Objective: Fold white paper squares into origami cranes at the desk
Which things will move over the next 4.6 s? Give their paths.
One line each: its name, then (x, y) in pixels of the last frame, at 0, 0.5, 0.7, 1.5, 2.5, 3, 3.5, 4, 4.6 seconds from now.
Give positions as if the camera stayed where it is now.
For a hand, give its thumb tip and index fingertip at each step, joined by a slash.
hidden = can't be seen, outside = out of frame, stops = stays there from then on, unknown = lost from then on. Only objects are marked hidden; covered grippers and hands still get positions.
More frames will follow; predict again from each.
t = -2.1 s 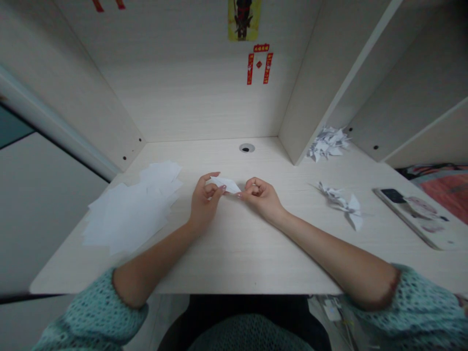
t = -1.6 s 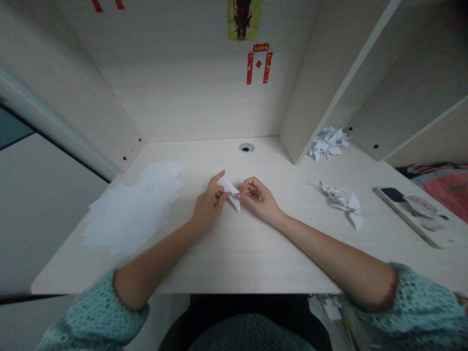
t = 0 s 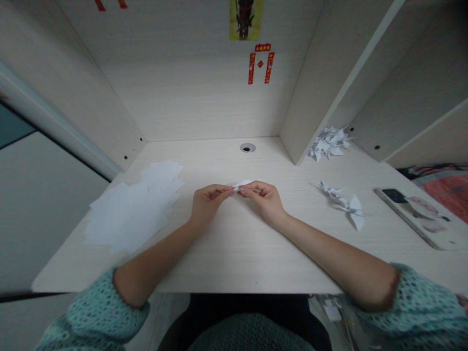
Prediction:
left hand: (233, 191)/(233, 190) (234, 191)/(232, 188) (232, 190)/(232, 187) (232, 190)/(231, 187) (232, 189)/(231, 184) (232, 191)/(232, 184) (237, 194)/(239, 196) stops
right hand: (241, 191)/(241, 190) (242, 192)/(241, 191) (242, 192)/(242, 190) (243, 188)/(243, 186) (245, 187)/(245, 185) (245, 186)/(246, 186) (244, 189)/(258, 193) (246, 187)/(259, 188) (242, 189)/(261, 182)

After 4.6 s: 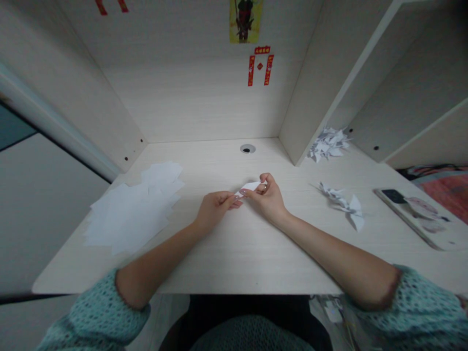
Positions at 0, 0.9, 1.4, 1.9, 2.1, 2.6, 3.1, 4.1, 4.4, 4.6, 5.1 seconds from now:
left hand: (240, 196)/(242, 200) (240, 202)/(240, 204) (239, 199)/(242, 201) (236, 197)/(237, 200) (237, 196)/(238, 199) (239, 197)/(239, 200) (240, 198)/(237, 206) (238, 202)/(233, 209) (230, 192)/(233, 192) (236, 195)/(238, 194) (237, 196)/(236, 196)
right hand: (243, 190)/(261, 183) (239, 196)/(258, 187) (244, 188)/(251, 176) (267, 168)/(275, 164) (245, 185)/(244, 186) (240, 192)/(239, 195) (241, 192)/(242, 197) (248, 183)/(247, 186) (243, 190)/(240, 184) (238, 199)/(235, 183) (241, 193)/(238, 183)

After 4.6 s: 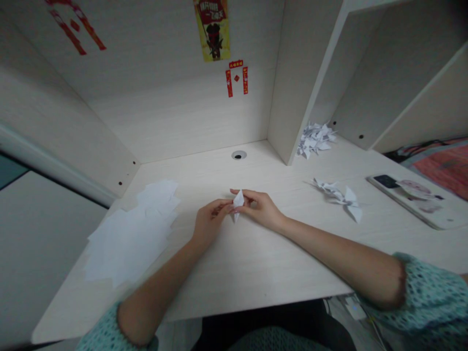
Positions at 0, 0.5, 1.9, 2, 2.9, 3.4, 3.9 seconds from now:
partly folded white paper crane: (238, 202) (233, 198) (229, 202) stops
right hand: (235, 209)/(230, 193) (237, 203)/(233, 193) (238, 208)/(229, 197) (237, 207)/(230, 198) (237, 204)/(233, 200) stops

